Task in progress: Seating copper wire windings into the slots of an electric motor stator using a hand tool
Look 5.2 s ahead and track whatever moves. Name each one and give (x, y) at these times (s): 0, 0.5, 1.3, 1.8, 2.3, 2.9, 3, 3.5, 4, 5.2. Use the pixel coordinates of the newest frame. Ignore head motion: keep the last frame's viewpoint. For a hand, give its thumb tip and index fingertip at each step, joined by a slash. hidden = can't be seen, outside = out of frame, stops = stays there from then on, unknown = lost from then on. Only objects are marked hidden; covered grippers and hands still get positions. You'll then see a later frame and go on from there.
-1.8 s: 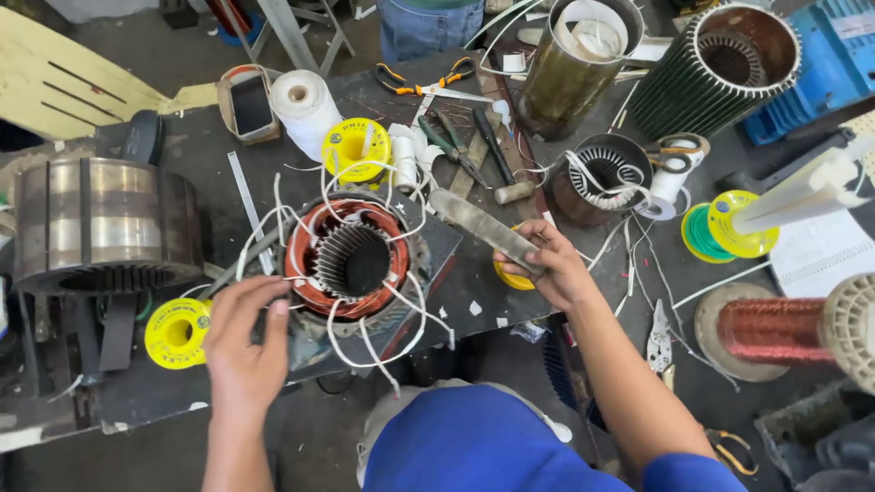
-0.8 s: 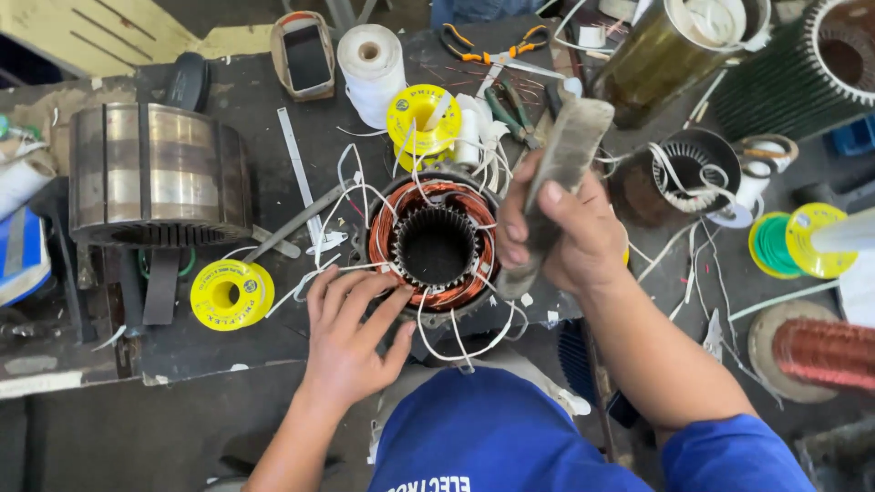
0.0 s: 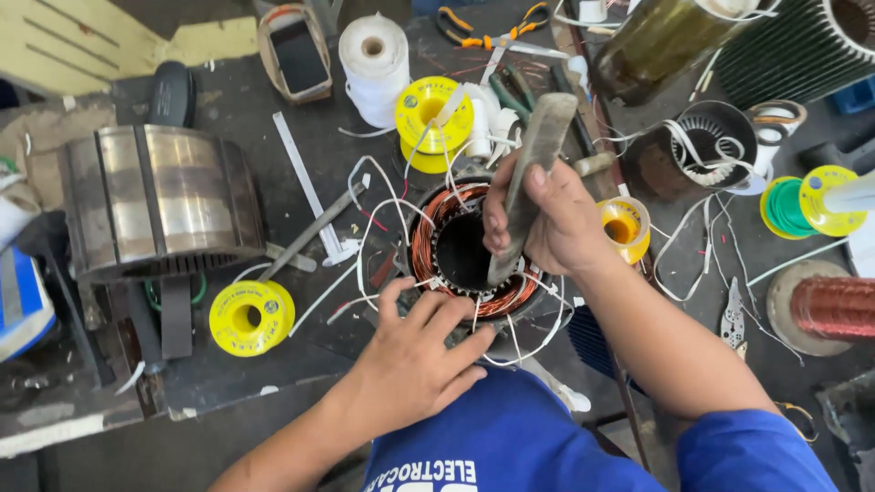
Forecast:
flat pale tamping stick: (530, 187) (526, 187) (525, 186) (667, 205) (529, 199) (536, 196) (534, 196) (527, 166) (501, 178) (581, 268)
motor stator with copper windings: (472, 253) (480, 262) (479, 269) (482, 268) (471, 257) (471, 250) stops
left hand: (483, 368)/(486, 332) (469, 340)/(463, 320) (464, 340)/(462, 342) (491, 361)/(458, 337) (471, 351)/(441, 339) (471, 338)/(482, 337) (479, 338)/(481, 336) (486, 325)/(493, 322) (494, 335)/(508, 332) (501, 338)/(504, 333)
right hand: (532, 174)/(500, 182) (533, 167)/(496, 175) (519, 168)/(501, 175) (673, 194)/(636, 200) (526, 186)/(496, 182) (532, 202)/(509, 201) (533, 199)/(507, 204) (533, 179)/(500, 191) (507, 187)/(486, 201) (503, 274)/(544, 291)

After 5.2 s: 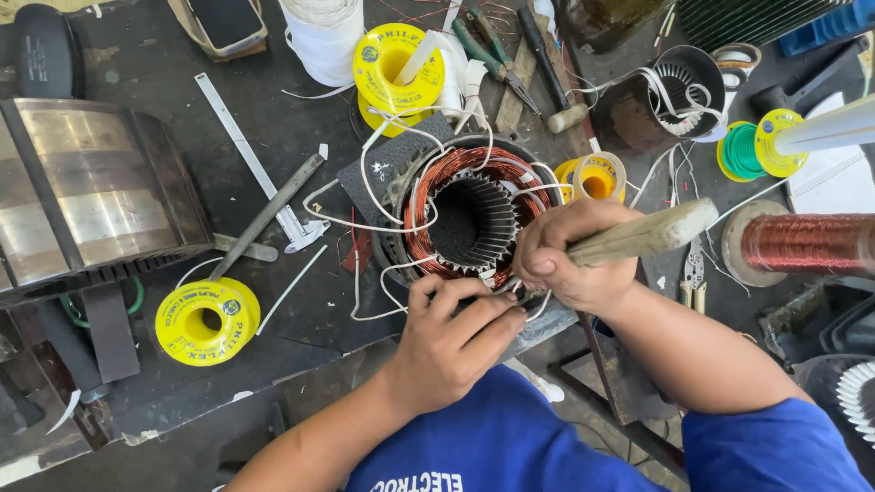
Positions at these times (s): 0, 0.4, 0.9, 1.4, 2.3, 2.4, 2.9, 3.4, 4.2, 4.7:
flat pale tamping stick: (615, 243) (585, 228) (597, 173) (584, 164) (586, 154) (588, 149) (587, 175) (610, 254) (588, 324) (593, 339)
left hand: (518, 322)/(518, 315) (499, 321)/(491, 317) (486, 318)/(482, 317) (487, 316)/(486, 319) (492, 315)/(488, 314) (493, 315)/(488, 316) (495, 317)/(486, 319) (487, 318)/(487, 323) (468, 309)/(457, 309) (458, 307)/(455, 311)
right hand: (530, 258)/(566, 269) (511, 252)/(535, 263) (559, 190)/(553, 209) (549, 174)/(549, 200) (586, 156)/(568, 179) (585, 150)/(566, 172) (548, 202)/(549, 210) (532, 303)/(537, 292) (501, 363)/(512, 334) (544, 374)/(514, 341)

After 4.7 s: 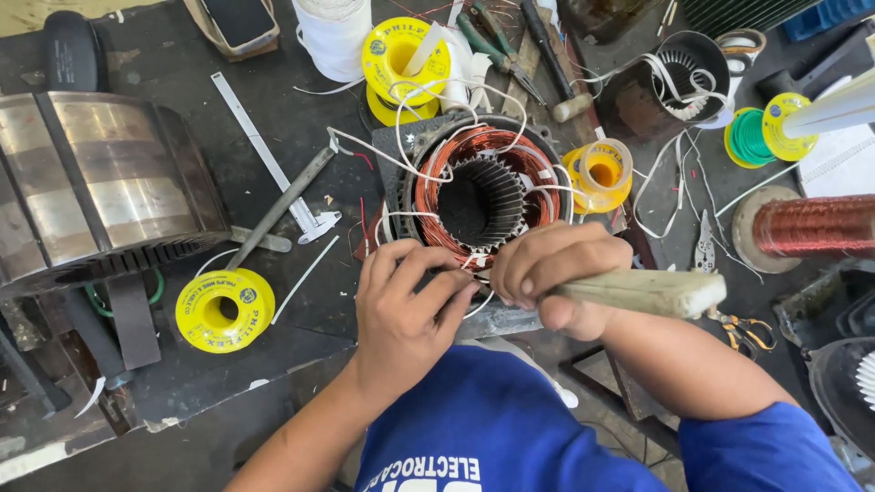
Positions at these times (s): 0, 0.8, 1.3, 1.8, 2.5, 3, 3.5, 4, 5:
flat pale tamping stick: (602, 288) (768, 203) (770, 135) (606, 213) (619, 230) (620, 240) (623, 247) (607, 251) (607, 265)
motor stator with copper windings: (483, 201) (487, 201) (491, 204) (506, 211) (504, 211) (499, 208) (501, 209) (500, 208) (492, 214)
left hand: (469, 278)/(466, 283) (505, 276)/(495, 256) (521, 275)/(526, 271) (555, 265)/(546, 264) (562, 263)/(553, 265) (557, 263)/(546, 264) (560, 263)/(550, 257) (559, 255)/(548, 269) (483, 280)/(476, 284)
right hand: (554, 323)/(524, 297) (692, 232)/(677, 216) (701, 148)/(701, 154) (599, 224)/(589, 207) (585, 233)/(576, 229) (582, 239)/(578, 235) (585, 245)/(580, 238) (579, 242)/(573, 234) (560, 257)/(563, 255)

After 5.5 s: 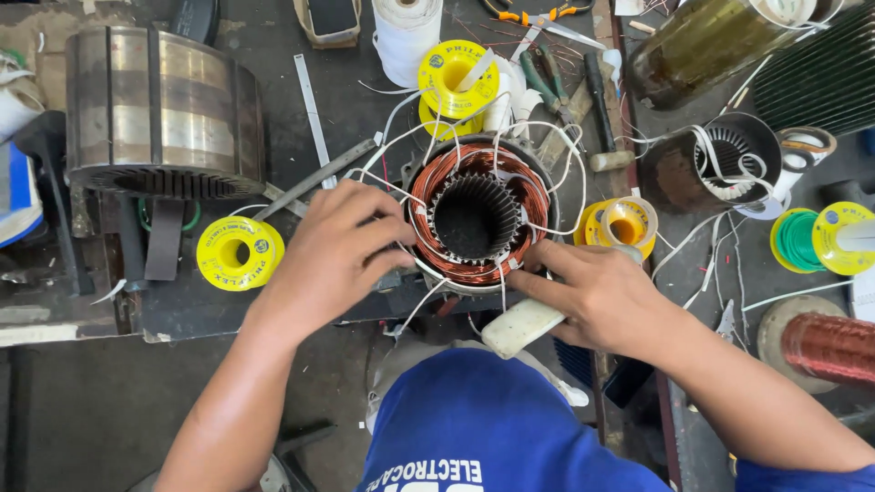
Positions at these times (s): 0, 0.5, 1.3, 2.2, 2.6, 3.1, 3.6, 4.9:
flat pale tamping stick: (550, 309) (564, 294) (702, 213) (531, 232) (549, 242) (539, 230) (548, 212) (527, 222)
left hand: (414, 257)/(405, 246) (408, 238)/(406, 217) (420, 256)/(435, 266) (432, 271)/(437, 282) (427, 262)/(428, 252) (429, 265)/(436, 264) (445, 276)/(442, 268) (423, 255)/(434, 256)
right hand: (520, 307)/(514, 277) (542, 282)/(528, 272) (643, 236)/(616, 239) (479, 265)/(481, 273) (494, 274)/(496, 286) (489, 229)/(478, 249) (514, 202)/(502, 224) (502, 190)/(493, 224)

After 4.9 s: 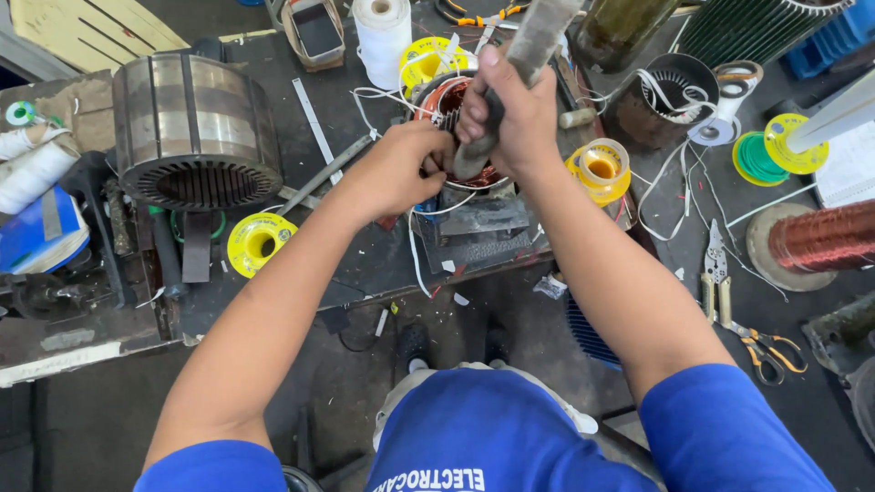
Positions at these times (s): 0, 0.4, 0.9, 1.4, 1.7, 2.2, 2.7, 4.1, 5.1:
flat pale tamping stick: (509, 82) (512, 85) (520, 84) (498, 124) (573, 68) (544, 126) (548, 96) (475, 134) (634, 44)
motor stator with copper windings: (465, 141) (470, 138) (466, 128) (464, 127) (465, 126) (465, 122) (464, 116) (466, 124) (482, 124)
left hand: (433, 175)/(442, 171) (439, 181)/(450, 180) (435, 181)/(445, 176) (441, 185)/(439, 174) (446, 183)/(447, 176) (450, 185)/(453, 173) (455, 190)/(457, 170) (418, 167)/(444, 142) (534, 223)/(500, 147)
right hand: (484, 51)/(484, 99) (479, 64)/(481, 100) (491, 63)/(490, 98) (456, 125)/(457, 156) (538, 93)/(521, 115) (495, 162)/(516, 162) (501, 122)/(499, 136) (433, 138)/(436, 156) (573, 88)/(584, 100)

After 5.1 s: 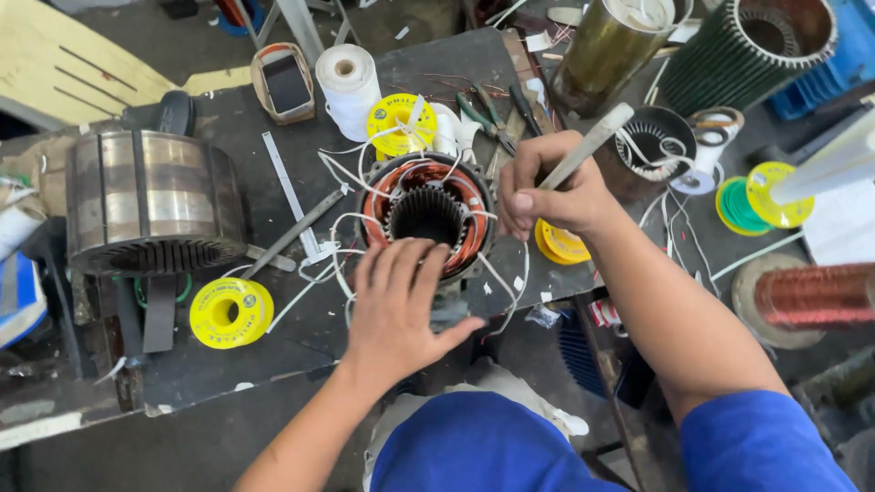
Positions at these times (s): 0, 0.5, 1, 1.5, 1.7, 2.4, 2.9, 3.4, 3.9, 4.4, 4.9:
flat pale tamping stick: (571, 161) (534, 139) (521, 141) (521, 147) (519, 155) (499, 167) (501, 187) (492, 188) (508, 242) (498, 207) (466, 191)
motor stator with copper windings: (427, 221) (421, 216) (417, 216) (421, 219) (419, 216) (413, 211) stops
left hand: (484, 325)/(446, 246) (442, 306)/(413, 239) (413, 297)/(401, 244) (473, 308)/(461, 266) (458, 291)/(453, 268) (428, 287)/(407, 263) (420, 290)/(398, 253) (419, 283)/(395, 251) (420, 287)/(396, 252) (419, 289)/(400, 255) (414, 281)/(403, 255)
right hand: (509, 207)/(526, 210) (491, 197)/(505, 201) (485, 195)/(501, 201) (485, 180)/(501, 189) (477, 190)/(500, 196) (453, 204)/(479, 210) (450, 223)/(476, 225) (442, 227)/(476, 223) (446, 242)/(475, 251) (438, 237)/(470, 240) (424, 209)/(465, 236)

